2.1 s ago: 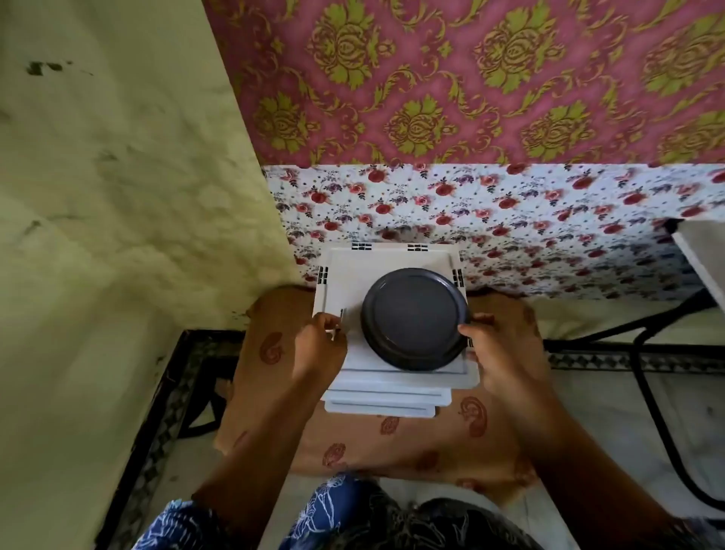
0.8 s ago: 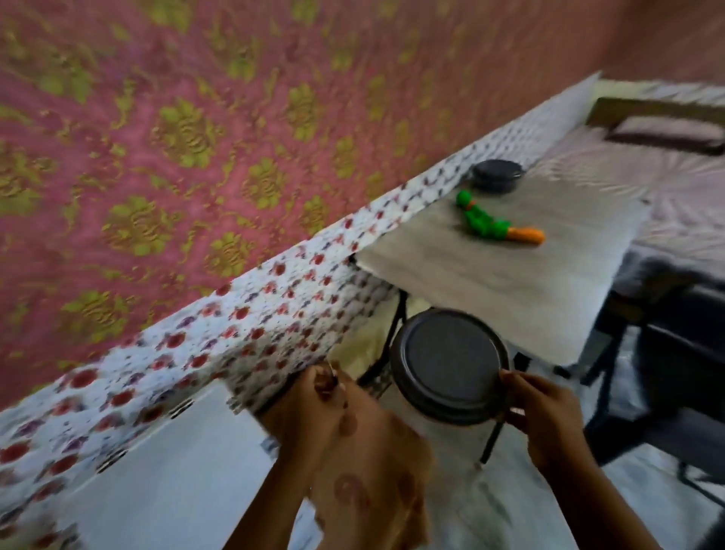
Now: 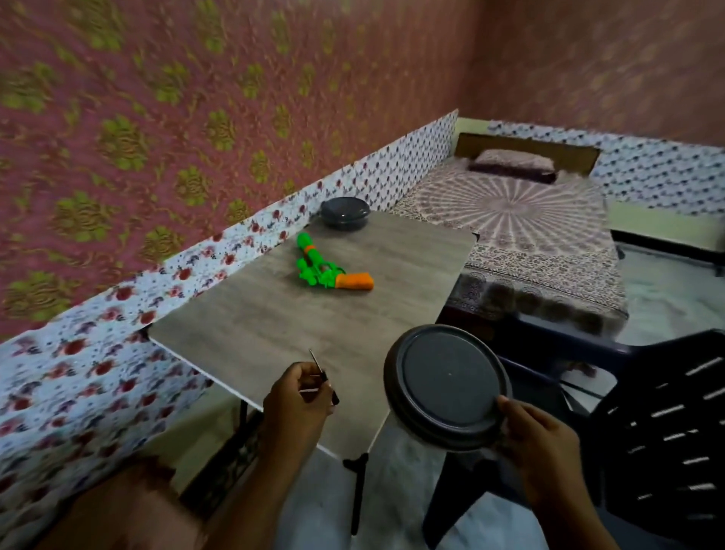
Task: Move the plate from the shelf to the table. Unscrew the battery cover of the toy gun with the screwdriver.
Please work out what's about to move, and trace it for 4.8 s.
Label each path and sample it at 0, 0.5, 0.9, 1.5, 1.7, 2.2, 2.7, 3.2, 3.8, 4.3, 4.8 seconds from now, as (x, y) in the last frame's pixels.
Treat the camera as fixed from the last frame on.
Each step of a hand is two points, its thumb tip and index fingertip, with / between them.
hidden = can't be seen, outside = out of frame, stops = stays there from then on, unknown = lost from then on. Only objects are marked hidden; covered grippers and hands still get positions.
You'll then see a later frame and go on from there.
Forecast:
dark round lidded plate: (447, 387) (403, 311) (370, 286) (357, 253) (379, 245) (398, 241) stops
small black screwdriver: (324, 378) (321, 314) (308, 301) (339, 283) (361, 262) (376, 256) (371, 265) (335, 273) (334, 282) (349, 267) (364, 260)
left hand: (326, 385)/(326, 377) (324, 315)/(323, 310) (310, 301)/(307, 298) (334, 283)/(333, 277) (364, 262)/(361, 258) (380, 257)/(375, 255) (372, 267)/(373, 262) (336, 274)/(334, 269) (332, 283)/(336, 278) (350, 267)/(351, 265) (365, 261)/(361, 254)
right hand: (497, 399)/(490, 400) (434, 300)/(430, 303) (396, 270)/(393, 273) (384, 230)/(382, 235) (402, 220)/(401, 226) (419, 223)/(418, 229) (412, 218)/(413, 209) (360, 255)/(356, 258) (355, 269)/(355, 270) (358, 258)/(358, 267) (362, 254)/(365, 262)

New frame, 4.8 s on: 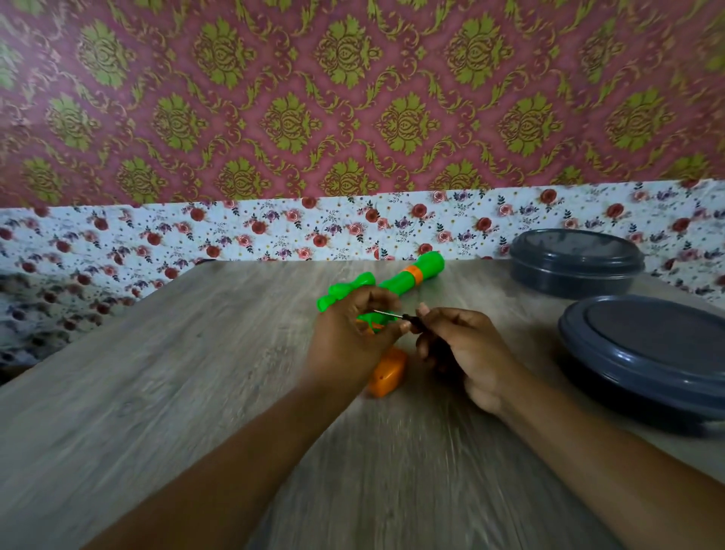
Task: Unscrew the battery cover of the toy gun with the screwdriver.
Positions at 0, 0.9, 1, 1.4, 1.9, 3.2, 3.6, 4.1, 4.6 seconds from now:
small black screwdriver: (408, 319) (434, 309) (429, 311) (433, 309) (396, 322) (382, 335) (388, 335) (386, 336) (395, 334)
green and orange toy gun: (374, 297) (357, 296) (354, 299) (360, 286) (357, 275) (368, 275) stops
orange battery cover: (358, 351) (332, 349) (330, 349) (342, 333) (351, 328) (364, 334) stops
left hand: (406, 321)/(400, 298) (359, 319)/(338, 333) (355, 320)/(343, 331) (313, 279)/(350, 299) (327, 283)/(351, 292) (345, 285)/(360, 281) (351, 286)/(369, 282) stops
right hand: (417, 303)/(409, 327) (438, 307)/(437, 310) (435, 308)/(429, 309) (442, 292)/(437, 313) (401, 325)/(388, 316) (390, 321)/(372, 327) (387, 324)/(390, 350) (383, 321)/(390, 345) (385, 340)/(387, 342)

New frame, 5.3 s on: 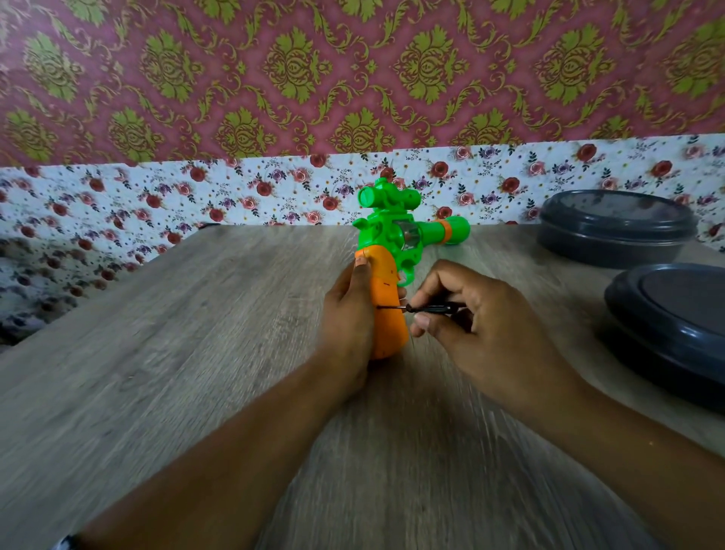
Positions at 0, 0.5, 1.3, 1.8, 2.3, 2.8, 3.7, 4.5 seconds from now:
right hand: (411, 312)/(411, 309) (416, 301)/(424, 313) (414, 302)/(418, 302) (422, 294)/(428, 303) (412, 298)/(428, 324) (409, 289)/(413, 303) (421, 284)/(427, 319) (412, 295)/(417, 322)

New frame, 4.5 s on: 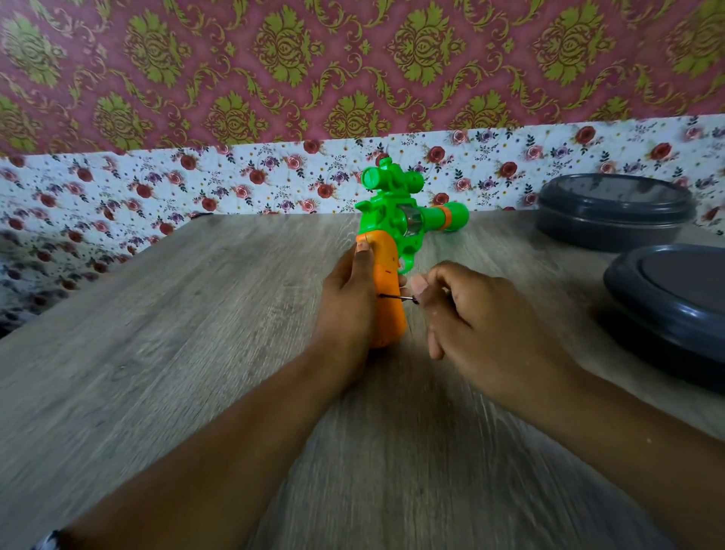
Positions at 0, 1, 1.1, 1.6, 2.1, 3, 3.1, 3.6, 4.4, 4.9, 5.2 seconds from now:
small black screwdriver: (412, 298) (434, 290) (428, 288) (407, 267) (404, 281) (448, 258) (469, 271) (490, 298) (424, 290) (415, 294) (425, 284)
green and orange toy gun: (390, 228) (385, 229) (382, 228) (380, 223) (378, 223) (386, 226) (382, 226) (375, 233) (372, 232) (382, 229) (380, 230)
left hand: (366, 236)/(391, 244) (358, 240)/(388, 248) (354, 240)/(385, 249) (354, 243)/(377, 247) (357, 242)/(383, 242) (343, 235)/(390, 244) (356, 238)/(384, 244) (403, 279)/(384, 253) (388, 249)/(382, 252) (343, 235)/(393, 248) (342, 229)/(398, 254)
right hand: (409, 278)/(414, 306) (420, 292)/(423, 290) (420, 292)/(423, 290) (380, 274)/(384, 286) (390, 291)/(377, 285) (417, 270)/(431, 287) (447, 291)/(466, 302) (479, 327)/(487, 322) (398, 302)/(404, 309) (382, 316)/(401, 333) (386, 305)/(402, 313)

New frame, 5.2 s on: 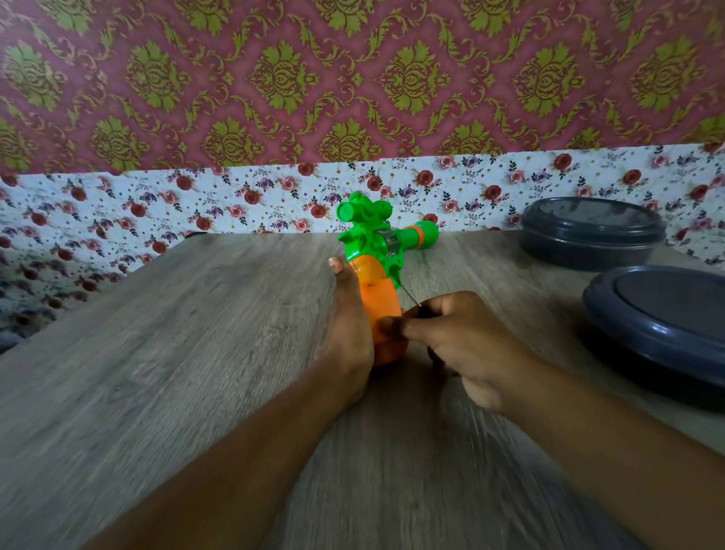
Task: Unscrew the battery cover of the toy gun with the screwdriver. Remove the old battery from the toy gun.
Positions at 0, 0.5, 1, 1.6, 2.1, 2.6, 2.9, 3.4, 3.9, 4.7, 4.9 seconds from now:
small black screwdriver: (417, 304) (510, 278) (496, 296) (404, 238) (392, 263) (388, 267) (387, 269) (382, 277) (398, 254) (409, 257) (431, 237)
green and orange toy gun: (374, 252) (369, 255) (370, 253) (357, 255) (355, 254) (352, 257) (351, 256) (354, 256) (369, 251) stops
orange battery cover: (383, 306) (476, 288) (469, 302) stops
green and black battery: hidden (384, 317) (384, 318) (372, 311) (373, 311) (369, 311) (369, 311) (370, 311) (383, 318) (387, 317) (389, 316)
left hand: (338, 252)/(391, 275) (332, 260)/(379, 274) (335, 259)/(367, 272) (327, 258)/(374, 274) (328, 265)/(373, 270) (338, 275)/(372, 274) (337, 276)/(370, 274) (348, 278)/(378, 280) (352, 273)/(377, 264) (381, 278)/(383, 275) (384, 282)/(383, 276)
right hand: (380, 324)/(395, 332) (479, 292)/(502, 297) (472, 309)/(499, 321) (402, 225)/(395, 231) (385, 254)/(377, 253) (384, 261)/(375, 252) (383, 261)/(376, 254) (363, 275)/(362, 278) (386, 240)/(386, 251) (407, 234)/(396, 251) (431, 218)/(421, 233)

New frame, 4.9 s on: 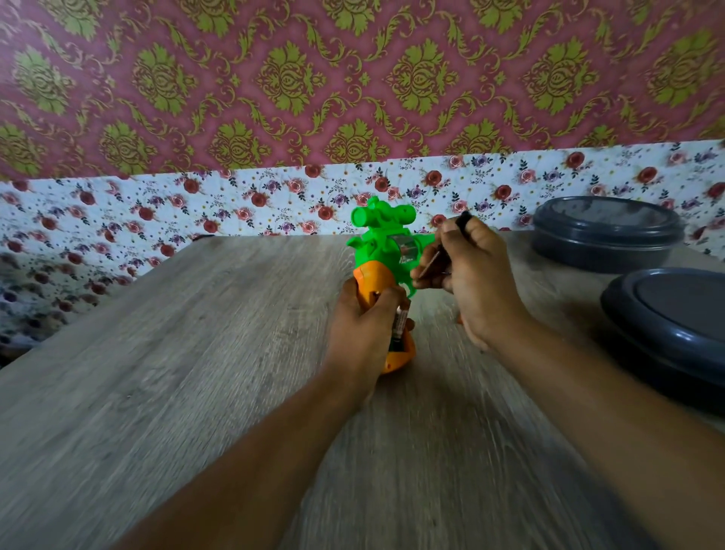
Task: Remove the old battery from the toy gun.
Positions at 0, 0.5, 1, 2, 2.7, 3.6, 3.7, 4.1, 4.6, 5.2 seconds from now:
small black screwdriver: (444, 242) (434, 300) (529, 291) (426, 282) (421, 288) (421, 282) (420, 284) (428, 286) (438, 283) (447, 277)
green and orange toy gun: (384, 255) (389, 255) (396, 256) (397, 256) (395, 254) (393, 254) (392, 255) (397, 252) (404, 252) (411, 252)
green and black battery: (400, 322) (410, 319) (517, 328) hidden hidden hidden hidden hidden hidden hidden
left hand: (394, 287)/(394, 281) (418, 282)/(400, 281) (388, 271)/(400, 280) (363, 261)/(396, 274) (369, 263)/(397, 273) (366, 265)/(397, 278) (366, 267)/(399, 278) (376, 269)/(403, 276) (393, 279)/(400, 270) (399, 275)/(410, 264)
right hand: (444, 222)/(433, 237) (402, 315)/(398, 309) (514, 305)/(528, 306) (421, 274)/(411, 274) (410, 290)/(394, 290) (415, 280)/(403, 281) (413, 282)/(400, 283) (416, 285)/(404, 290) (433, 276)/(419, 285) (442, 264)/(428, 279)

